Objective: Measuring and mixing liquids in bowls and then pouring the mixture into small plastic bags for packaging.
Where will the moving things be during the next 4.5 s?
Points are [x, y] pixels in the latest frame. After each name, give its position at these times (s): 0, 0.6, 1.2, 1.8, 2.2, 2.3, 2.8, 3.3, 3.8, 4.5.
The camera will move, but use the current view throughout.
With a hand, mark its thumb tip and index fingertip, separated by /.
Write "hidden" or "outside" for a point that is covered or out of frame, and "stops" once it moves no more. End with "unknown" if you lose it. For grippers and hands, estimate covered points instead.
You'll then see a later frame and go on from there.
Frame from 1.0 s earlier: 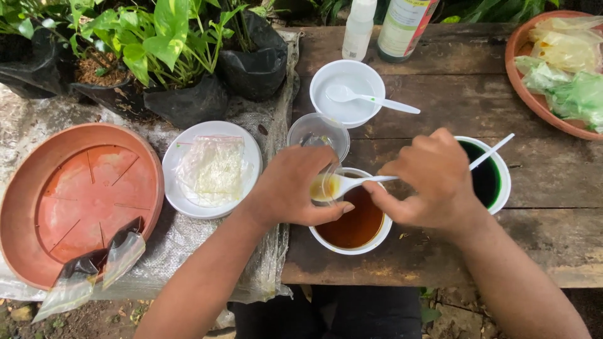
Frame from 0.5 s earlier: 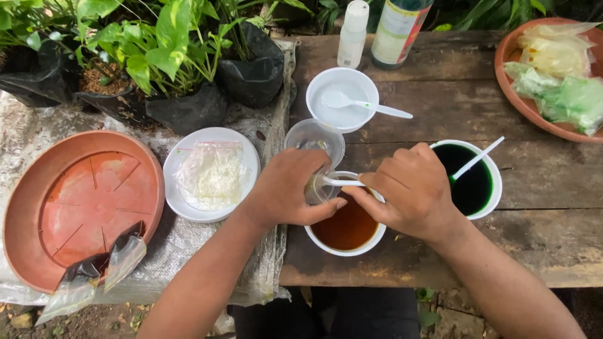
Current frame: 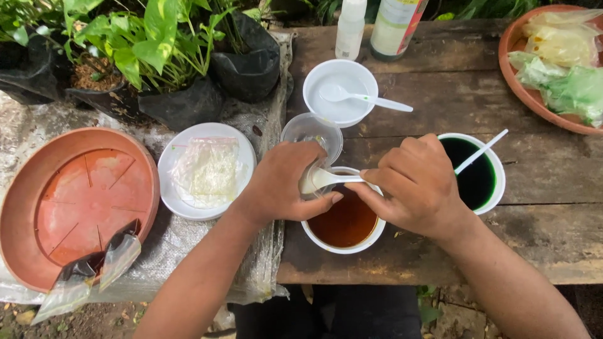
white plastic spoon: [349, 179] [378, 155] [369, 200] [366, 203] [365, 203] [364, 202] [365, 201] [364, 201] [366, 195] [360, 197]
small clear plastic bag: [314, 181] [306, 172] [302, 166] [302, 165] [301, 166] [300, 167] [299, 171] [301, 171] [301, 167] [283, 168]
left hand: [342, 198]/[327, 165] [331, 186]/[309, 163] [327, 189]/[302, 150] [328, 193]/[303, 152] [328, 194]/[303, 155] [328, 194]/[302, 155] [331, 195]/[298, 156] [328, 195]/[298, 154] [330, 196]/[301, 157] [312, 190]/[282, 155]
right hand: [354, 180]/[364, 178] [391, 146]/[410, 159] [373, 194]/[395, 196] [375, 197]/[389, 198] [375, 197]/[389, 198] [374, 197]/[388, 197] [374, 195]/[386, 196] [373, 195]/[385, 196] [373, 197]/[387, 190] [365, 191]/[384, 192]

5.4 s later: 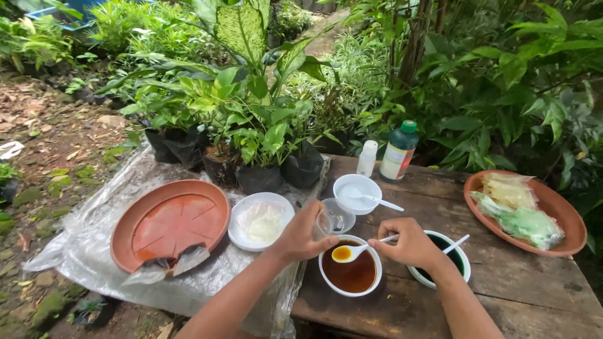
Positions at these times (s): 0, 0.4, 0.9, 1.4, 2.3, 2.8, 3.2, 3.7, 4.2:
white plastic spoon: [364, 247] [368, 245] [369, 245] [370, 246] [372, 231] [355, 237] [349, 236] [379, 234] [371, 245]
small clear plastic bag: [322, 224] [319, 227] [322, 230] [323, 230] [327, 236] [327, 241] [326, 237] [321, 231] [321, 230]
left hand: [340, 240]/[324, 221] [336, 241]/[323, 225] [338, 242]/[324, 226] [338, 241]/[324, 228] [342, 254]/[329, 231] [342, 257]/[331, 235] [342, 248]/[329, 233] [336, 243]/[320, 225] [337, 244]/[322, 224]
right hand: [369, 243]/[380, 247] [372, 243]/[382, 246] [374, 241]/[384, 246] [375, 243]/[384, 249] [375, 228]/[387, 233] [359, 238]/[371, 240] [357, 237]/[363, 237] [394, 231]/[390, 233] [381, 237]/[380, 246]

